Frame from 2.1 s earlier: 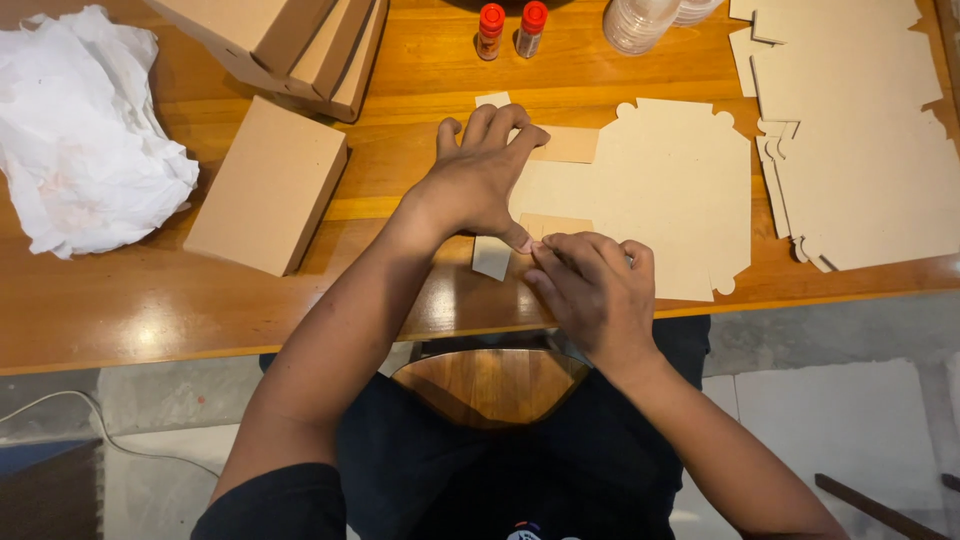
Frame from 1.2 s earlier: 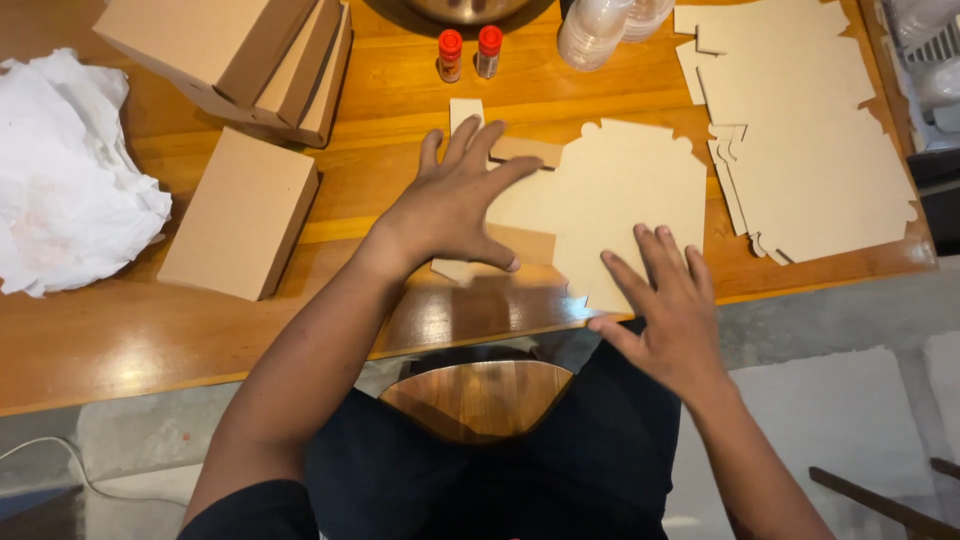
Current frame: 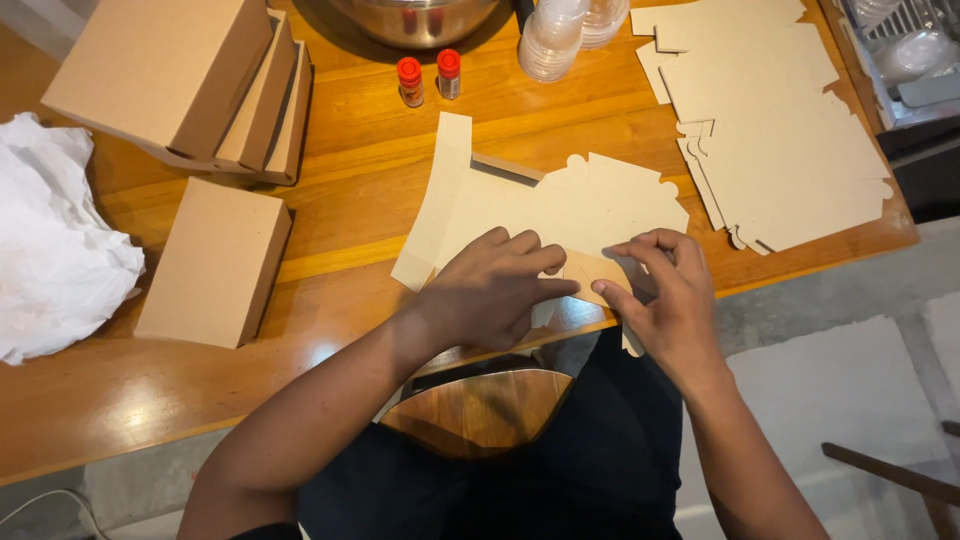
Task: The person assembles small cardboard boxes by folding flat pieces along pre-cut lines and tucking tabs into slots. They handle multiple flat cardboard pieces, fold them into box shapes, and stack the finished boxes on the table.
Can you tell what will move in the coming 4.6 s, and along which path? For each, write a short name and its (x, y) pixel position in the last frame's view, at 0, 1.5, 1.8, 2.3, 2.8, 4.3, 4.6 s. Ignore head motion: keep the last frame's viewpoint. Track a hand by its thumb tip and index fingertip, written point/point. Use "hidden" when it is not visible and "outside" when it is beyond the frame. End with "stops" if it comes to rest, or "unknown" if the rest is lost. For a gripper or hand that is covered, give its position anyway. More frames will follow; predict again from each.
brown die-cut cardboard box blank: (543, 233) (508, 287) (499, 289) (482, 268) (480, 270) (494, 257) (493, 258)
left hand: (529, 307)/(552, 294) (504, 236)/(479, 191) (469, 222)/(464, 221) (478, 221)/(475, 198) (484, 221)/(489, 192) (514, 180)/(499, 186) (502, 180)/(512, 133)
right hand: (602, 281)/(616, 249) (556, 239)/(545, 177) (549, 235)/(528, 170) (532, 175)/(526, 162) (554, 237)/(541, 230) (591, 162)/(569, 131) (580, 170)/(575, 158)

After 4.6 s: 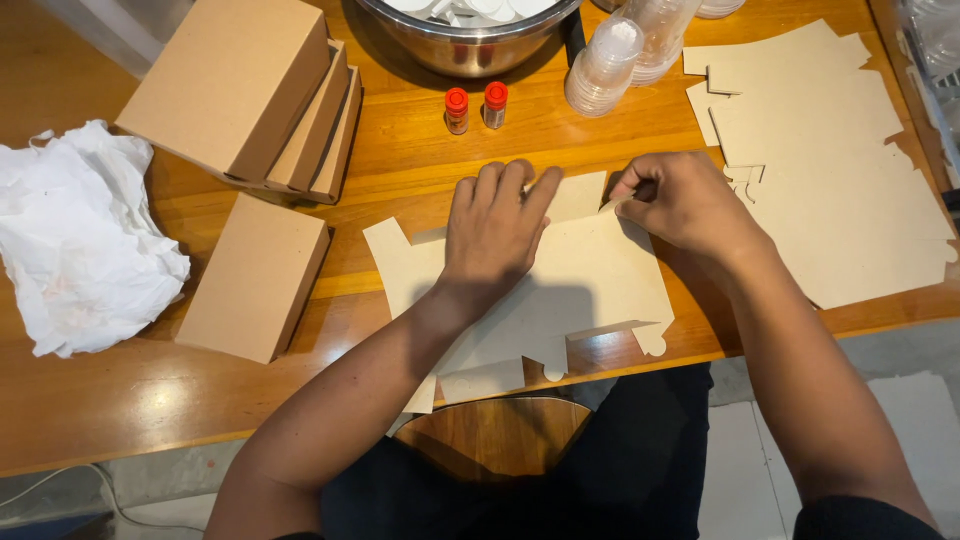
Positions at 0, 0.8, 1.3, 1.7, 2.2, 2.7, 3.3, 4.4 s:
left hand: (541, 216)/(555, 174) (582, 254)/(594, 221) (593, 274)/(603, 218) (588, 276)/(600, 223) (589, 273)/(616, 221) (592, 285)/(601, 251) (580, 426)/(604, 287) (549, 422)/(613, 341)
right hand: (621, 211)/(617, 199) (631, 247)/(609, 229) (633, 239)/(610, 221) (664, 225)/(629, 214) (684, 212)/(667, 212) (650, 214)/(635, 195) (632, 402)/(636, 329) (668, 335)/(663, 310)

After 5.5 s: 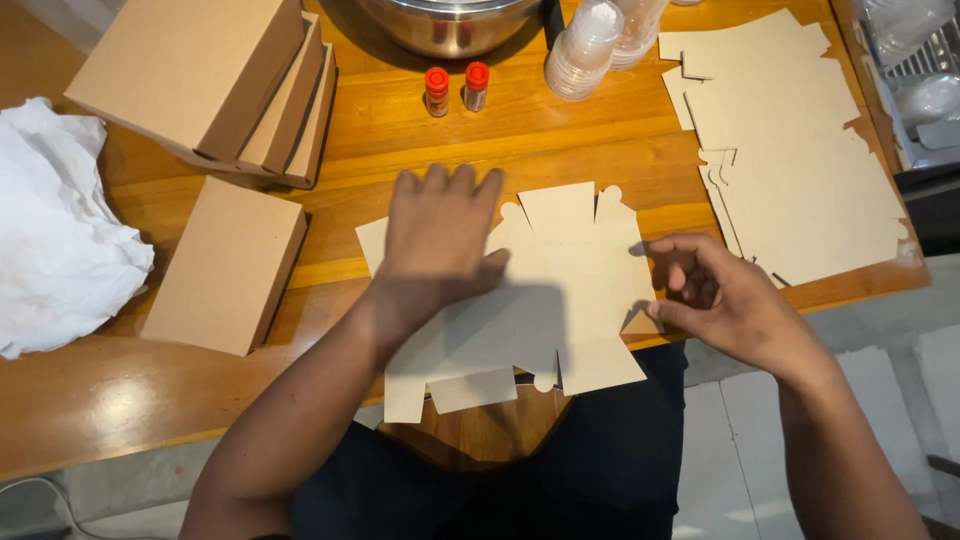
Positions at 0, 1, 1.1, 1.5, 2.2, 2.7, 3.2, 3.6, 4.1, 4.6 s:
brown die-cut cardboard box blank: (518, 297) (511, 282) (503, 284) (511, 288) (505, 292) (502, 285) (501, 287) (501, 288) (502, 287) (515, 296)
left hand: (506, 256)/(490, 185) (477, 208)/(475, 219) (477, 211)/(475, 220) (481, 235)/(483, 217) (484, 237)/(489, 232) (478, 229)/(483, 226) (475, 230)/(482, 228) (477, 233)/(483, 229) (482, 234)/(487, 211) (441, 222)/(454, 210)
right hand: (655, 313)/(649, 255) (503, 211)/(519, 227) (505, 224)/(520, 239) (524, 246)/(503, 237) (555, 253)/(520, 238) (534, 378)/(531, 346) (515, 369)/(519, 357) (526, 342)/(516, 337) (526, 360)/(508, 348) (524, 371)/(523, 343)

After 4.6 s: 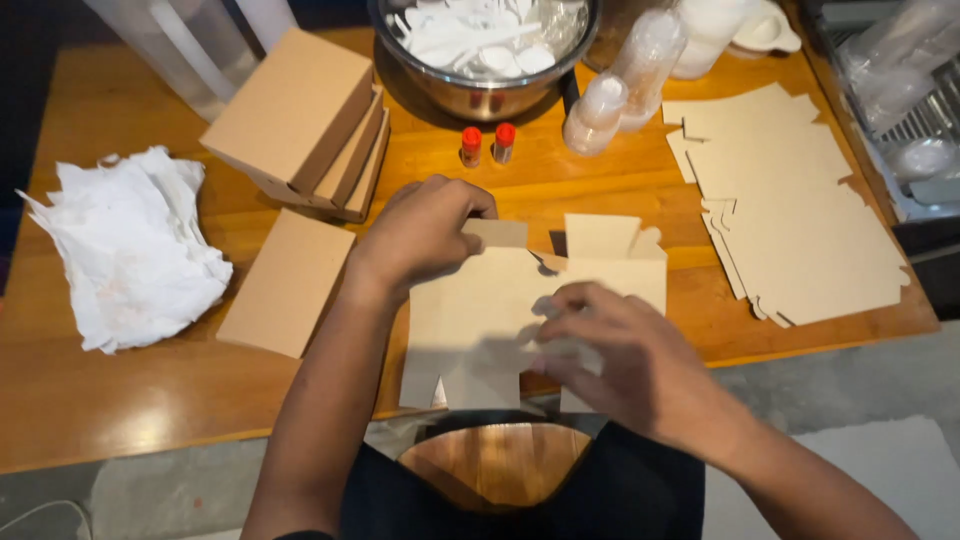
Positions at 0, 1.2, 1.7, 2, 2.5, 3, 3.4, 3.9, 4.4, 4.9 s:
brown die-cut cardboard box blank: (533, 310) (536, 122) (554, 111) (556, 87) (509, 53) (495, 46) (476, 70) (485, 30) (483, 43) (491, 2)
left hand: (471, 246)/(482, 237) (464, 2)/(496, 57) (505, 66)/(405, 0) (550, 87)/(512, 78) (547, 90)/(543, 85) (546, 83)/(540, 74) (557, 87)/(553, 66) (547, 80)/(527, 80) (548, 76)/(537, 76) (548, 78)/(536, 78)
right hand: (538, 368)/(538, 345) (568, 149)/(586, 136) (670, 102)/(640, 106) (647, 108)/(644, 111) (604, 114)/(615, 99) (595, 88)/(607, 102) (589, 90)/(604, 89) (564, 107)/(602, 68) (563, 88)/(592, 74) (564, 68)/(574, 68)

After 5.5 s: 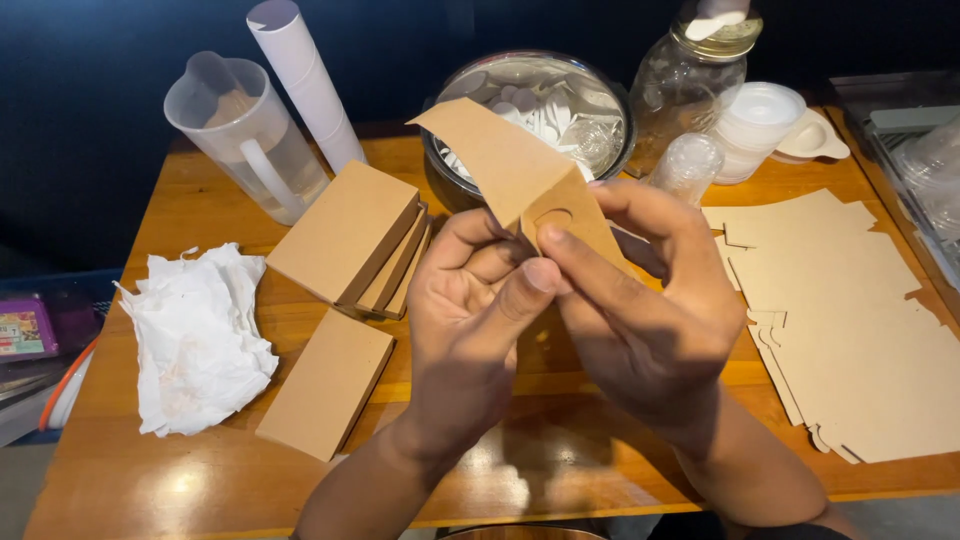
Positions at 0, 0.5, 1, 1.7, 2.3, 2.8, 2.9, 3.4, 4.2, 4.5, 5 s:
brown die-cut cardboard box blank: (547, 218) (540, 224) (550, 238) (512, 226) (653, 203) (496, 267) (487, 253) (471, 208) (502, 202) (513, 207) (511, 179)
left hand: (550, 271)/(526, 228) (529, 251)/(541, 246) (514, 240)/(537, 265) (513, 225)/(499, 243) (587, 303)/(582, 280) (593, 281)/(592, 264) (576, 284)/(570, 231) (568, 263)/(583, 231) (580, 265)/(575, 239) (573, 261)/(579, 241) (572, 259)/(568, 233)
right hand: (554, 256)/(552, 235) (534, 274)/(608, 221) (535, 275)/(605, 221) (568, 320)/(557, 317) (628, 314)/(699, 240) (656, 276)/(655, 271) (648, 266)/(614, 282) (607, 224)/(619, 213) (620, 231)/(640, 242) (619, 229)/(646, 247) (607, 243)/(638, 270)

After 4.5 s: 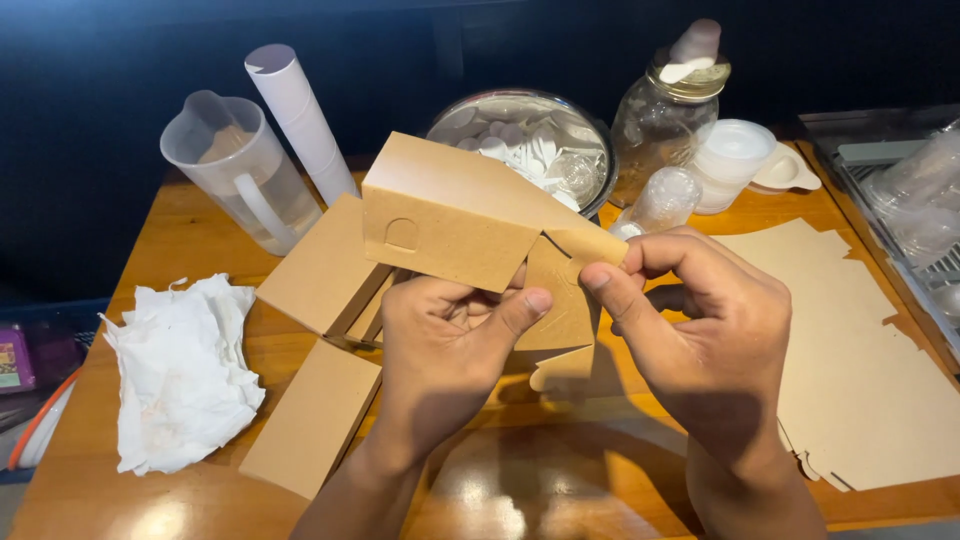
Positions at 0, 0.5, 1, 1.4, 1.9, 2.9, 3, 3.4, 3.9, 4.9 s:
brown die-cut cardboard box blank: (492, 240) (489, 213) (470, 230) (464, 227) (437, 222) (423, 292) (416, 274) (416, 283) (426, 295) (419, 292)
left hand: (550, 293)/(556, 273) (549, 290)/(545, 265) (542, 278)/(528, 278) (541, 284)/(525, 259) (500, 260)/(489, 244) (521, 286)/(517, 243) (523, 288)/(522, 239) (524, 292)/(502, 230) (535, 302)/(503, 271) (537, 286)/(539, 339)
right hand: (595, 260)/(621, 278) (583, 274)/(614, 301) (602, 269)/(597, 277) (578, 267)/(585, 275) (544, 345)/(558, 329) (579, 295)/(610, 300) (570, 307)/(595, 313) (574, 278)/(601, 276) (577, 267)/(607, 279) (581, 274)/(594, 284)

